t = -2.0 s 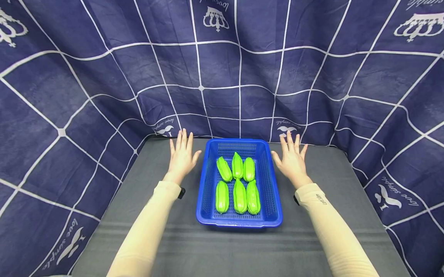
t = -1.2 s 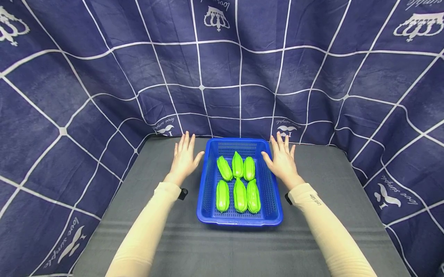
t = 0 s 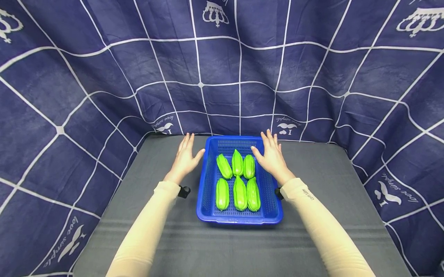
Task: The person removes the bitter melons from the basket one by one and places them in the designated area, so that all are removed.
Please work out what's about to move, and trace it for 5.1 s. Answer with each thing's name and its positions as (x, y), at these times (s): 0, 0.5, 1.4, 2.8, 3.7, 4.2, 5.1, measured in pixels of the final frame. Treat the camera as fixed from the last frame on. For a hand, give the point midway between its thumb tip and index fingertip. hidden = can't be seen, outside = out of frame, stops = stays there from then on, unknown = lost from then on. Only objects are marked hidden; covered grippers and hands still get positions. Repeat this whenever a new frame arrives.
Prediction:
green bitter melon: (249, 166) (249, 166) (249, 166) (249, 166) (249, 165) (249, 164) (252, 153)
right hand: (256, 140) (251, 142) (250, 151) (247, 167) (250, 168) (250, 165) (255, 155)

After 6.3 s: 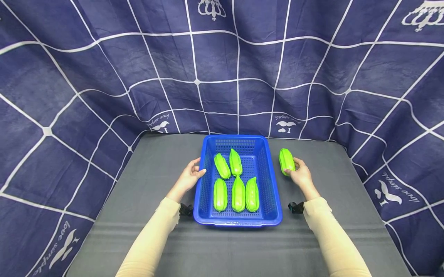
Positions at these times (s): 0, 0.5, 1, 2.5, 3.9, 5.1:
green bitter melon: (287, 162) (284, 170) stops
green bitter melon: (235, 163) (235, 163) (235, 163) (235, 163) (235, 162) (242, 152)
right hand: (291, 165) (288, 174) (288, 176) (251, 148) (234, 167) (244, 155)

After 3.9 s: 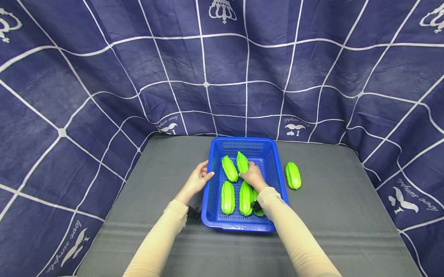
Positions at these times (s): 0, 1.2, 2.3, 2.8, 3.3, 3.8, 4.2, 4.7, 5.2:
green bitter melon: (243, 165) (250, 155) (300, 150) (308, 160) (309, 173) (307, 176) stops
right hand: (242, 169) (252, 158) (304, 155) (312, 167) (315, 179) (313, 183) (313, 183) (317, 168) (301, 153)

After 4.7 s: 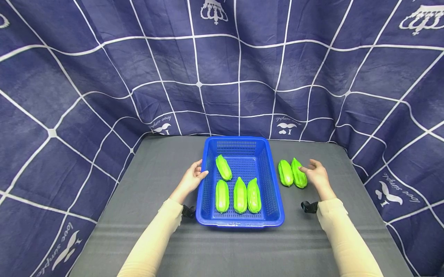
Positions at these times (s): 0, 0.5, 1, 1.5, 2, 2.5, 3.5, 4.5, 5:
right hand: (307, 165) (292, 150) (273, 145) (253, 144) (239, 148) (228, 155) (222, 168) stops

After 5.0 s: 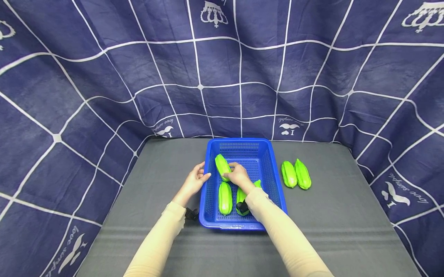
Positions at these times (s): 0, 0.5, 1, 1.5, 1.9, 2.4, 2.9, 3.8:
green bitter melon: (223, 168) (227, 155) (260, 145) (285, 147) (302, 154) (317, 168) (318, 176) (316, 179)
right hand: (224, 170) (229, 158) (262, 149) (289, 152) (307, 159) (324, 174) (325, 181) (322, 184)

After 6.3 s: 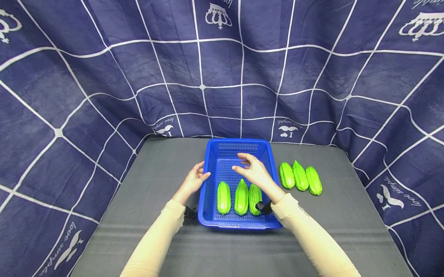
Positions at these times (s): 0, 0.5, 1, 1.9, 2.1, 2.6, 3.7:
green bitter melon: (224, 198) (224, 198) (224, 198) (223, 198) (223, 198) (221, 193) (239, 170)
right hand: (233, 161) (221, 171) (218, 183) (217, 191) (218, 192) (215, 187) (238, 161)

